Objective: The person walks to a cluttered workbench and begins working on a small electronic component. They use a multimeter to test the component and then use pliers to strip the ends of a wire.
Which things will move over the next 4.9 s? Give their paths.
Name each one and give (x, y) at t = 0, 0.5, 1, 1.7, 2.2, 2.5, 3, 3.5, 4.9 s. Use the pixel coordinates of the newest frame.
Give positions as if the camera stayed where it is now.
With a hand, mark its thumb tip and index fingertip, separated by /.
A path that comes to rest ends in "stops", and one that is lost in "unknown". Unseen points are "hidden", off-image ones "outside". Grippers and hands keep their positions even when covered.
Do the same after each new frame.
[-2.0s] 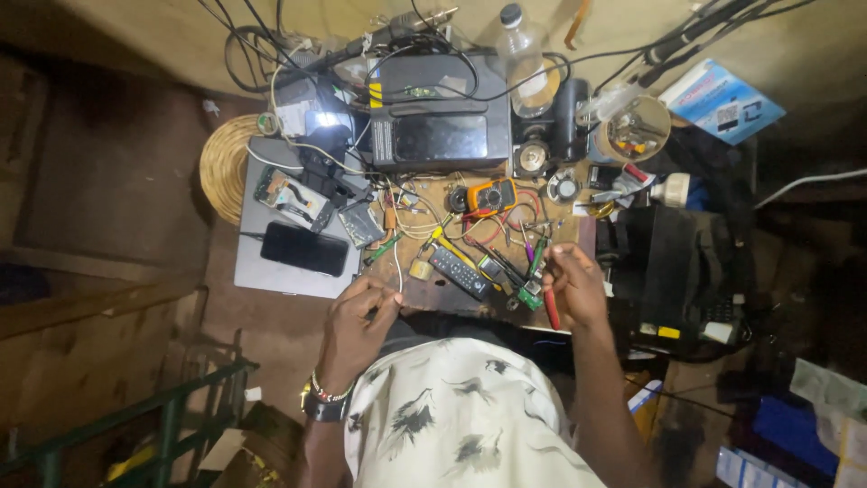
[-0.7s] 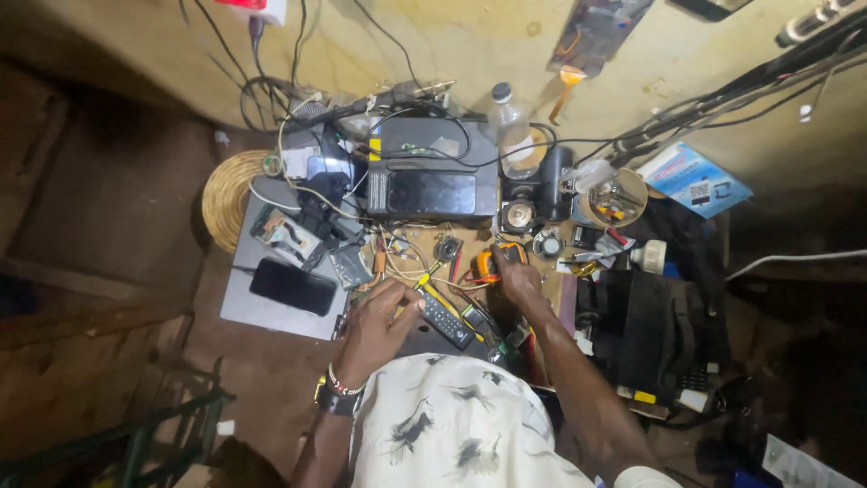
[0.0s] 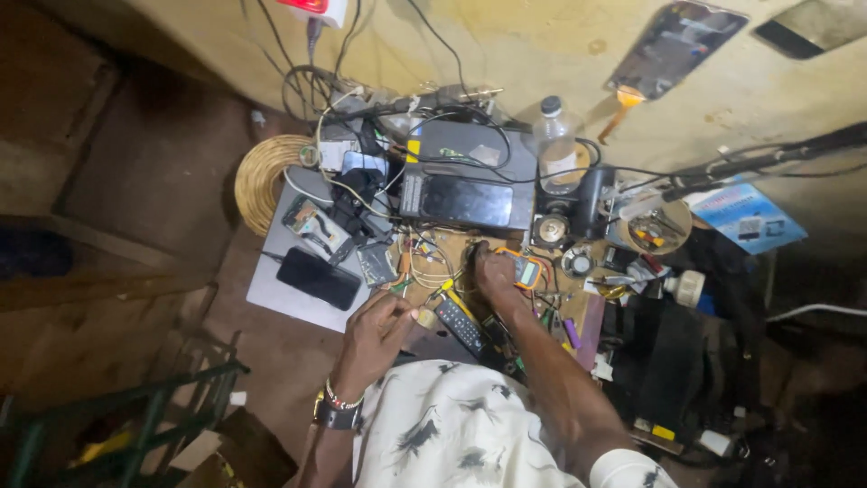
small round metal component: (475, 252) (468, 255) (472, 266) (533, 287) (536, 290) (521, 300) (501, 293) (490, 305) (436, 305)
thin white wire with plug: (429, 275) (437, 265) (452, 256) (468, 268) (463, 271) (470, 268) (485, 265) (486, 286) (454, 283)
left hand: (415, 312)/(411, 317) (440, 286)/(438, 276) (455, 281)/(452, 269) (430, 277)/(431, 271) (474, 312)/(480, 299) (485, 291)/(488, 277) (479, 295)/(482, 279) (470, 303)/(481, 283) (441, 294)/(447, 298)
right hand: (486, 260)/(488, 244) (469, 264)/(467, 256) (478, 261)/(483, 277) (539, 285)/(538, 305) (543, 285)/(540, 309) (532, 298)/(530, 315) (511, 287)/(510, 300) (498, 305)/(500, 314) (531, 334)/(531, 342)

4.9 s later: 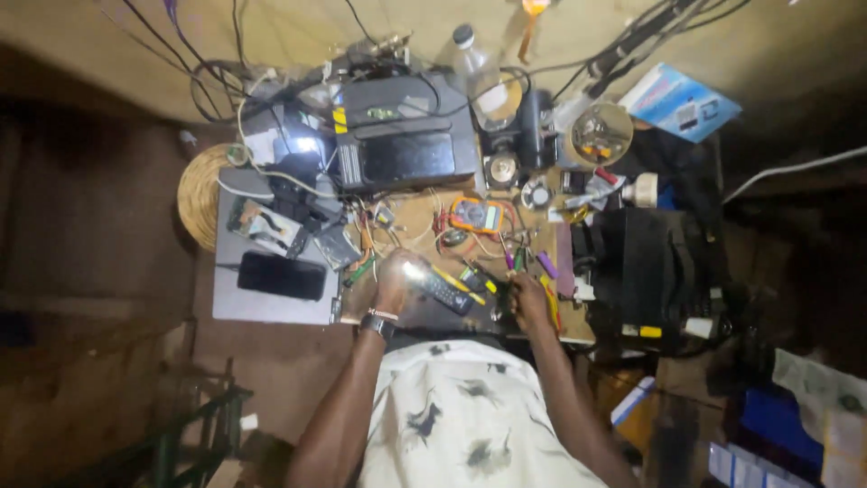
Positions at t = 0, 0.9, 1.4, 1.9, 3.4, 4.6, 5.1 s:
orange multimeter with leads: (475, 216) (475, 216) (475, 216) (475, 216) (475, 218) (467, 222) (342, 227)
small round metal component: (413, 271) (447, 240) (401, 199) stops
thin white wire with plug: (417, 237) (442, 227) (442, 227) (442, 227) (399, 250) hidden (425, 239)
left hand: (417, 260)/(424, 263) (450, 247)/(444, 239) (422, 227)/(408, 205) (463, 300)/(468, 291) (378, 298)/(377, 296) (469, 219)/(474, 222) (308, 229)/(362, 245)
right hand: (514, 276)/(516, 283) (550, 329)/(548, 333) (520, 308)/(518, 308) (506, 303)/(507, 302) (491, 241)/(499, 212) (495, 243)/(485, 228) (459, 249)/(459, 253)

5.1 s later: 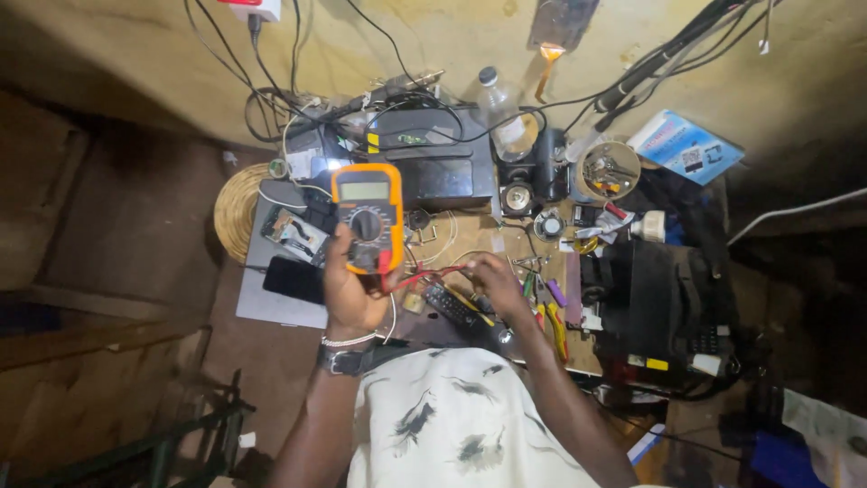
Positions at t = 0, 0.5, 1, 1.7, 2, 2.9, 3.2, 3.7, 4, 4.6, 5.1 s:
orange multimeter with leads: (367, 218) (300, 227) (338, 233) (289, 242) (161, 260) (377, 298) (373, 297) (397, 312) (378, 308) (411, 325) (415, 299)
left hand: (339, 216)/(383, 236) (261, 233)/(315, 233) (293, 239)/(358, 232) (241, 269)/(327, 248) (105, 291)/(191, 248) (372, 300)/(373, 302) (352, 289)/(366, 293) (412, 320)/(397, 327) (369, 291)/(376, 302) (402, 311)/(413, 316) (406, 295)/(418, 308)
right hand: (469, 265)/(469, 269) (484, 283)/(480, 286) (441, 317)/(442, 272) (365, 353)/(363, 354) (457, 323)/(457, 333) (496, 309)/(506, 335) (451, 339)/(462, 355) (406, 328)/(416, 331) (433, 337)/(441, 345) (425, 326)/(428, 271) (439, 281)/(433, 281)

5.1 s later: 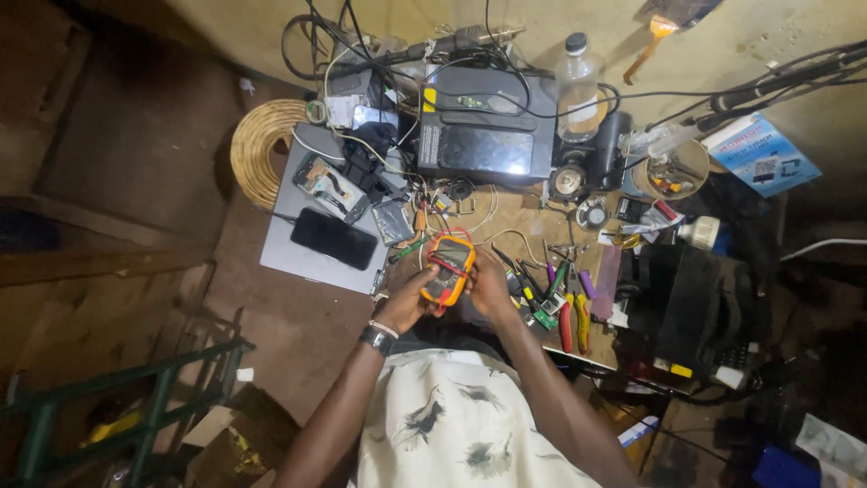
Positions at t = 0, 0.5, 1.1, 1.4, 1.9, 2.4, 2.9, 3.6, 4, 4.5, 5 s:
orange multimeter with leads: (446, 271) (442, 231) (426, 206) (423, 209) (461, 222) (553, 296) (535, 293) (507, 303) (506, 325) (420, 234) (495, 327)
left hand: (440, 267)/(449, 280) (440, 230)/(438, 239) (431, 219)/(421, 217) (423, 226)/(415, 220) (455, 234)/(453, 238) (528, 291)/(533, 295) (527, 298)/(524, 293) (500, 305)/(495, 296) (487, 323)/(502, 310) (399, 233)/(436, 238) (483, 326)/(488, 317)
right hand: (470, 254)/(464, 253) (468, 211)/(455, 217) (477, 225)/(475, 225) (493, 266)/(491, 254) (510, 277)/(505, 266) (509, 273)/(516, 233) (556, 281)/(553, 263) (515, 309)/(523, 267) (558, 285)/(550, 281) (581, 310)/(581, 303) (586, 273)/(588, 289)

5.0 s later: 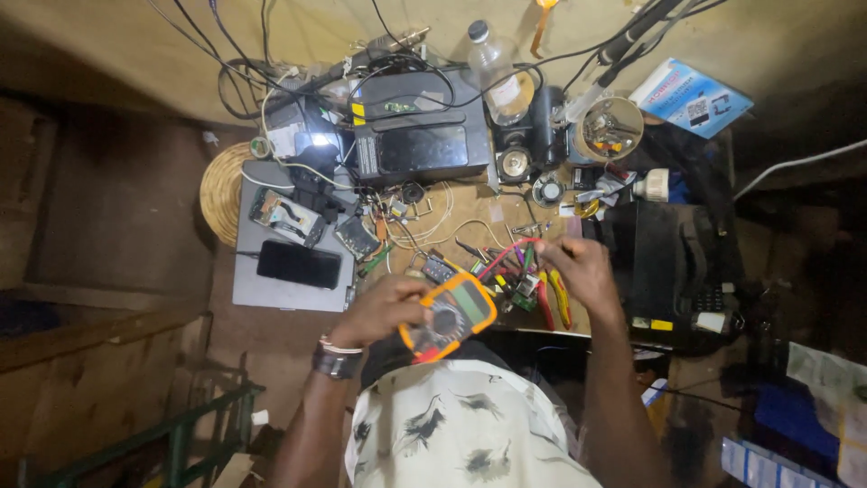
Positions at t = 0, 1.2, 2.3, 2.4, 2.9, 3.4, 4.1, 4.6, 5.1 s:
orange multimeter with leads: (447, 317) (468, 342) (485, 260) (491, 255) (517, 218) (513, 229) (528, 235) stops
thin white wire with plug: (436, 226) (436, 226) (436, 226) (436, 226) (442, 226) (444, 231) (453, 231) (462, 241) (470, 248)
left hand: (433, 319)/(441, 309) (456, 340)/(452, 330) (466, 261)/(476, 268) (474, 254)/(476, 258) (449, 265)/(456, 259) (438, 278)/(443, 250) (462, 263)/(468, 241) (481, 271)/(485, 264) (499, 296)/(500, 283)
right hand: (534, 248)/(540, 263) (478, 302)/(479, 298) (508, 261)/(487, 266) (520, 237)/(479, 246) (506, 211)/(509, 217) (490, 228)/(505, 228) (527, 276)/(526, 268) (527, 290)/(527, 271) (525, 294)/(532, 288)

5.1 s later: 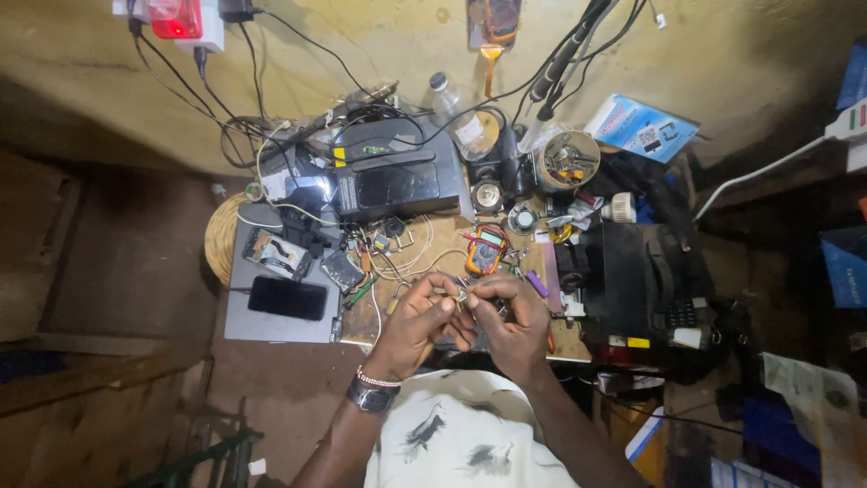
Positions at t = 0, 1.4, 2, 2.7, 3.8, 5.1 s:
left hand: (452, 303)/(456, 292) (459, 312)/(458, 299) (459, 312)/(444, 298) (468, 319)/(448, 292) (457, 300)/(456, 289) (454, 304)/(456, 294)
right hand: (470, 296)/(476, 290) (471, 292)/(466, 292) (471, 309)/(479, 299) stops

